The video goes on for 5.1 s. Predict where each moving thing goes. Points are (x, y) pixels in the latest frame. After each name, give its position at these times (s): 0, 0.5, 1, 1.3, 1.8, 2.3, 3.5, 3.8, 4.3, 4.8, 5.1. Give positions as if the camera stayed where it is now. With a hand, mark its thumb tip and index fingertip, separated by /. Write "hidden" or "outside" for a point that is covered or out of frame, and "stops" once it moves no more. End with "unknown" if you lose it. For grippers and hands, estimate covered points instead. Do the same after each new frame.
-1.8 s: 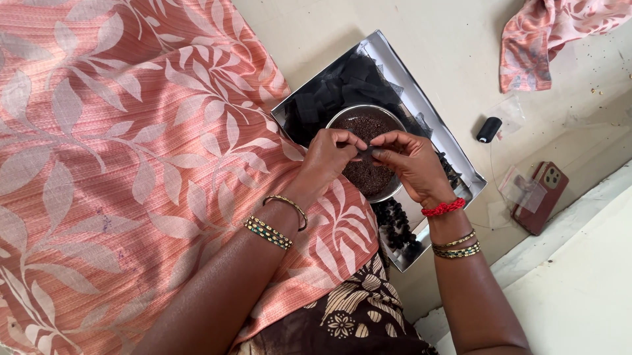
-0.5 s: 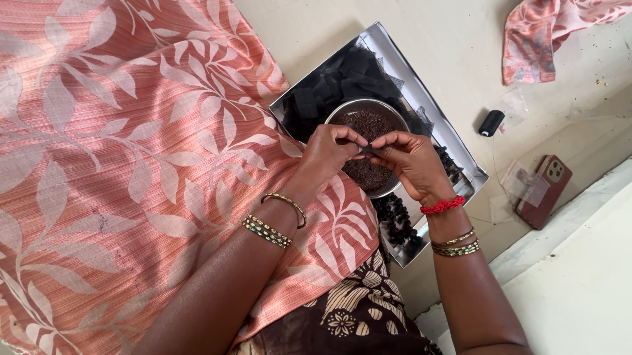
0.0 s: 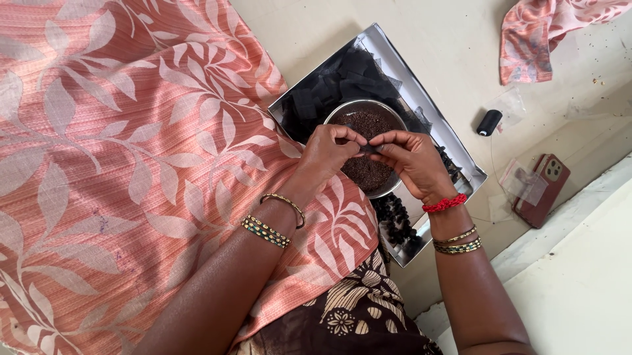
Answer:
left hand: (360, 145)/(365, 144) (361, 145)/(365, 144) (362, 149)/(366, 148) (363, 151)/(371, 144) (370, 151)/(373, 138) (371, 146)/(369, 142) (365, 133)/(368, 127) (365, 132)/(369, 129) (363, 139)/(367, 135) (364, 139)/(365, 134) (358, 137)/(363, 129)
right hand: (382, 144)/(375, 141) (386, 138)/(377, 138) (378, 149)/(375, 142) (384, 148)/(382, 141) (393, 143)/(388, 138) (377, 148)/(373, 144) (383, 139)/(382, 133) (386, 137)/(386, 130) (386, 136)/(386, 130) (378, 139)/(377, 133) (383, 135)/(382, 130)

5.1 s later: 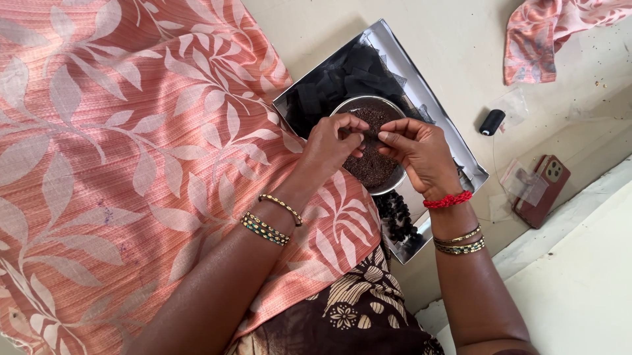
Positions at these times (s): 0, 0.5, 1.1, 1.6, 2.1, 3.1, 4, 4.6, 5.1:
right hand: (386, 133)/(385, 128) (382, 135)/(381, 129) (379, 139)/(378, 131) (381, 137)/(380, 131) (384, 136)/(379, 130) (374, 145)/(371, 135) (385, 136)/(384, 129) (376, 141)/(373, 125) (379, 137)/(378, 130)

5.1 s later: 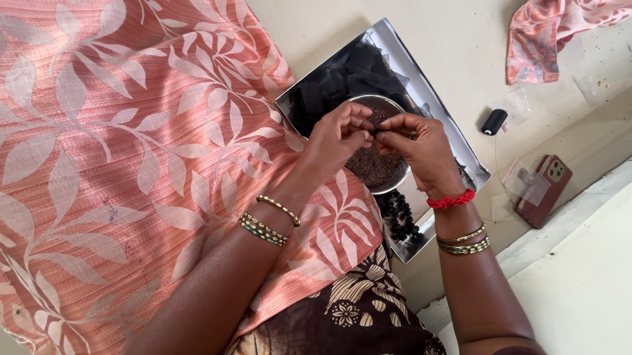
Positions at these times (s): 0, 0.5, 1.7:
left hand: (367, 133)/(370, 115) (371, 132)/(371, 125) (376, 139)/(378, 134)

